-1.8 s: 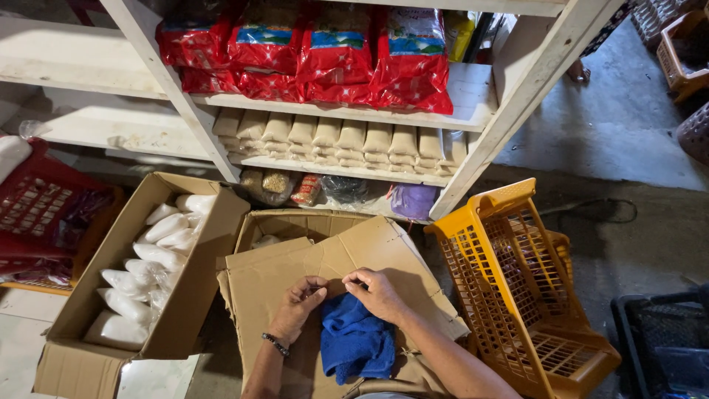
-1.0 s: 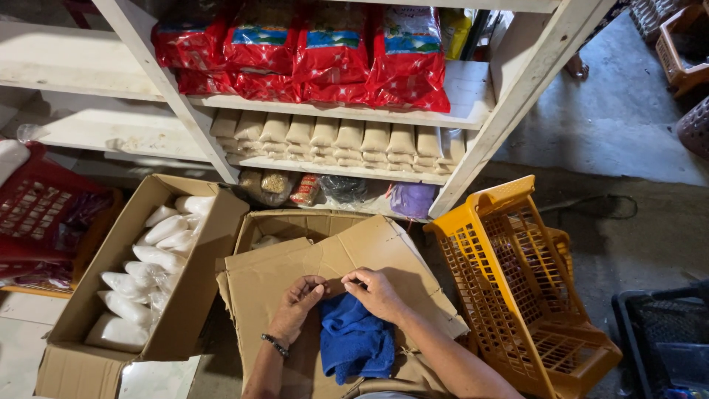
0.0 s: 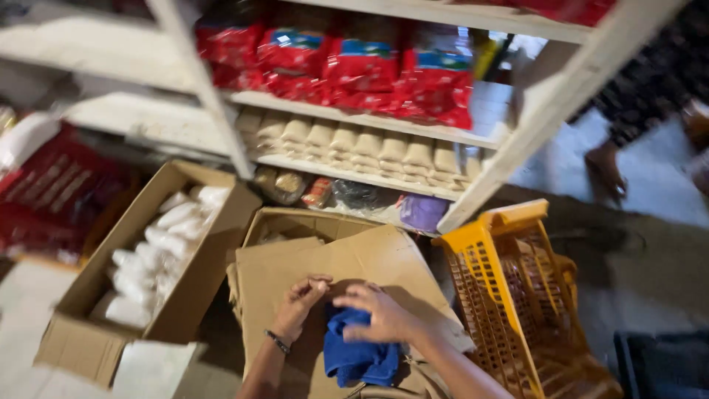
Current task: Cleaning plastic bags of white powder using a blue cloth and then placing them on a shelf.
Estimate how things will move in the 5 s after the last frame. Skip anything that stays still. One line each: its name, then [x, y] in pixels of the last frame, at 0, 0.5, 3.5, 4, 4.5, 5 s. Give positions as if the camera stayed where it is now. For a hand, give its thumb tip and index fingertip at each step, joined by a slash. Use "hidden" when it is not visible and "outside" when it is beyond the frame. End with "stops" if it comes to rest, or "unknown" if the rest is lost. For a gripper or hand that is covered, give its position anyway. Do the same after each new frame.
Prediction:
blue cloth: [360, 349] [356, 327] hidden [409, 315] [371, 319] [363, 382]
knotted plastic bag of off-white powder: hidden hidden [300, 262] [287, 243] [242, 210] [182, 225]
flattened cardboard sheet: [343, 305] [338, 307] hidden [381, 276] [351, 283] [362, 334]
left hand: [323, 287]/[328, 283] [270, 308]/[245, 284] [295, 264]/[294, 252] [291, 237]/[285, 224] [253, 220]/[240, 203] [158, 223]/[128, 215]
right hand: [346, 329]/[339, 299] [357, 318]/[347, 305] unknown

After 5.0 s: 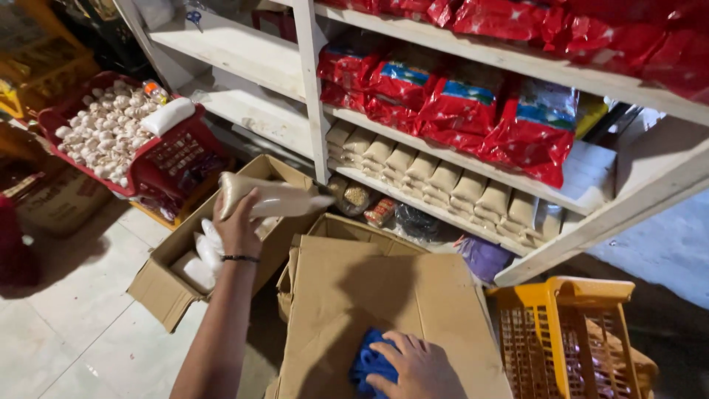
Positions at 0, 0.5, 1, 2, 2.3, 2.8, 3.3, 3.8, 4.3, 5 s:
blue cloth: [374, 364] [438, 326] [432, 315] [345, 336] [372, 292] [401, 276] [343, 327] [373, 272] [405, 283] [399, 282]
knotted plastic bag of off-white powder: [269, 199] [386, 291] [386, 319] [376, 296] [361, 327] [371, 316] [367, 287] [365, 317] [369, 315] [361, 315]
flattened cardboard sheet: [382, 327] [363, 316] stops
left hand: [255, 194]/[235, 183] [359, 284]/[361, 259] [350, 286]/[389, 306] [358, 283]/[383, 284] [361, 286]/[385, 290] [361, 287]/[387, 289] [346, 278]/[375, 289] [355, 284]/[384, 295] [372, 299]/[385, 298] [350, 278]/[382, 293]
right hand: [371, 380]/[378, 338] [459, 307]/[435, 293] [439, 289]/[417, 282] [341, 349]/[340, 315] [370, 294]/[373, 274] [396, 269]/[401, 250] [332, 362]/[329, 330] [361, 280]/[368, 264] [410, 267]/[409, 262] [403, 265]/[405, 256]

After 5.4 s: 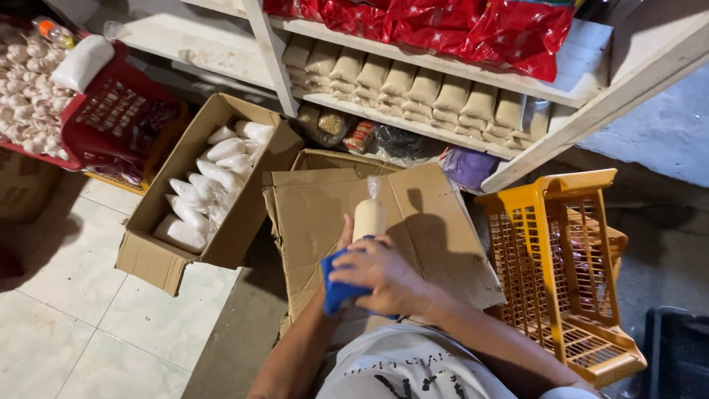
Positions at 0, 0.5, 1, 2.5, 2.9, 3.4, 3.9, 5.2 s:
blue cloth: [346, 280] [374, 209] [376, 222] [397, 253] [349, 272] [368, 211] [365, 217] [389, 240]
knotted plastic bag of off-white powder: [369, 226] [369, 255] [365, 257] [374, 248] [364, 225] [354, 256] [353, 260] [356, 242]
left hand: [348, 211]/[384, 217] [351, 219]/[381, 224] [344, 216]/[380, 220] [350, 220]/[365, 206] [324, 219]/[376, 207] [339, 216]/[364, 213] [336, 217]/[364, 212] [334, 213]/[367, 206]
right hand: [352, 292]/[337, 269] [365, 219]/[360, 195] [365, 225]/[374, 199] [398, 240]/[400, 227] [354, 295]/[339, 267] [363, 218]/[364, 192] [357, 228]/[364, 203] [391, 223]/[386, 220]

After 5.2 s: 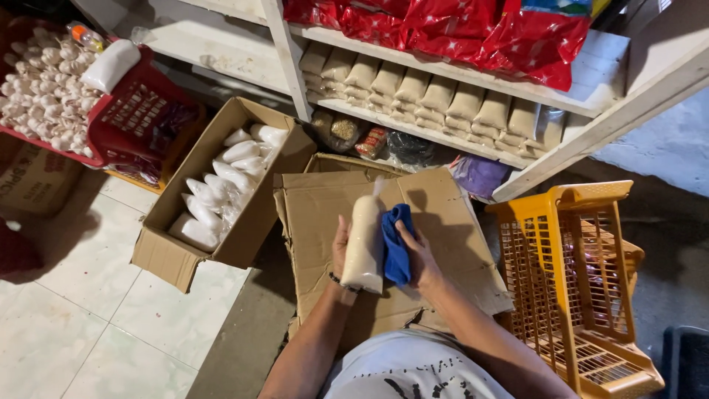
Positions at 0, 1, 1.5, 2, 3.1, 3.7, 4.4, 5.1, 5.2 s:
blue cloth: [397, 244] [410, 213] [360, 289] [383, 215] [372, 224] [396, 242] [345, 277] [367, 212] [354, 227]
knotted plastic bag of off-white powder: [363, 244] [375, 255] [373, 232] [372, 257] [364, 255] [372, 244] [361, 227] [354, 257] [349, 263]
left hand: [342, 215]/[375, 209] [354, 218]/[389, 221] [348, 217]/[385, 226] [358, 219]/[389, 231] [347, 216]/[380, 223] [344, 217]/[377, 212] [321, 220]/[375, 210] [331, 215]/[370, 210] [331, 214]/[370, 208]
right hand: [399, 226]/[393, 224] [404, 209]/[406, 185] [373, 321]/[344, 293] [373, 209]/[376, 186] [372, 225]/[362, 207] [402, 227]/[396, 221] [363, 294]/[339, 268] [365, 212]/[373, 186] [357, 235]/[356, 206]

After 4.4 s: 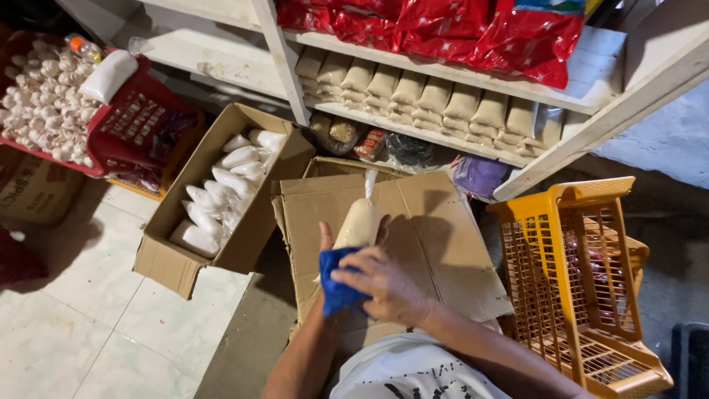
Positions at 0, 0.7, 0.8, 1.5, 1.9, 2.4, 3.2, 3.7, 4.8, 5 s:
blue cloth: [342, 279] [363, 214] [351, 229] [378, 207] [387, 241] [409, 239] [353, 293] [370, 219] [374, 217] [391, 222]
knotted plastic bag of off-white powder: [357, 229] [351, 259] [346, 265] [355, 253] [354, 246] [380, 251] [367, 234] [366, 264] [359, 255] [357, 250]
left hand: [317, 223]/[371, 212] [328, 218]/[366, 212] [328, 217]/[366, 210] [325, 222]/[369, 215] [320, 221]/[367, 209] [359, 222]/[385, 219] [343, 221]/[378, 232] [350, 225]/[379, 227] [335, 220]/[370, 221] [329, 221]/[367, 220]
right hand: [360, 297]/[335, 270] [361, 214]/[369, 188] [354, 237]/[352, 208] [372, 202]/[382, 184] [392, 223]/[393, 219] [414, 222]/[410, 218] [361, 325]/[338, 294] [367, 231]/[360, 207] [373, 222]/[371, 200] [387, 211]/[393, 197]

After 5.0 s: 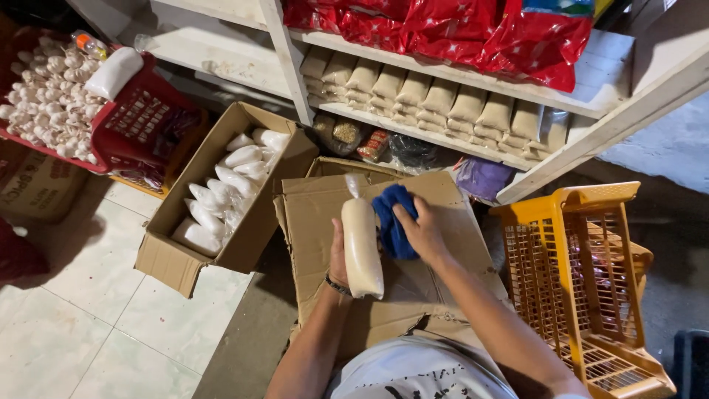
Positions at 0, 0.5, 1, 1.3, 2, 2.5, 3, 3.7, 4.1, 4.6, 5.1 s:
blue cloth: [395, 221] [404, 242] [342, 270] [362, 199] [345, 279] [383, 220] [404, 253] [416, 222] [366, 209] [359, 284] [371, 212]
knotted plastic bag of off-white powder: [361, 248] [379, 246] [361, 223] [356, 250] [353, 228] [357, 249] [375, 251] [372, 250] [369, 257] [363, 230] [365, 255]
left hand: [334, 218]/[371, 219] [357, 218]/[371, 209] [332, 216]/[376, 212] [334, 219]/[366, 217] [323, 216]/[366, 199] [329, 221]/[362, 216] [351, 220]/[386, 217] [352, 214]/[384, 216] [350, 222]/[377, 222] [337, 214]/[372, 220] [343, 215]/[372, 220]
right hand: [392, 210]/[398, 196] [407, 229]/[401, 225] [359, 293]/[340, 260] [361, 222]/[364, 192] [364, 302]/[341, 271] [377, 219]/[384, 205] [405, 236]/[400, 229] [419, 212]/[417, 201] [369, 227]/[373, 197] [377, 305]/[347, 281] [371, 228]/[371, 201]

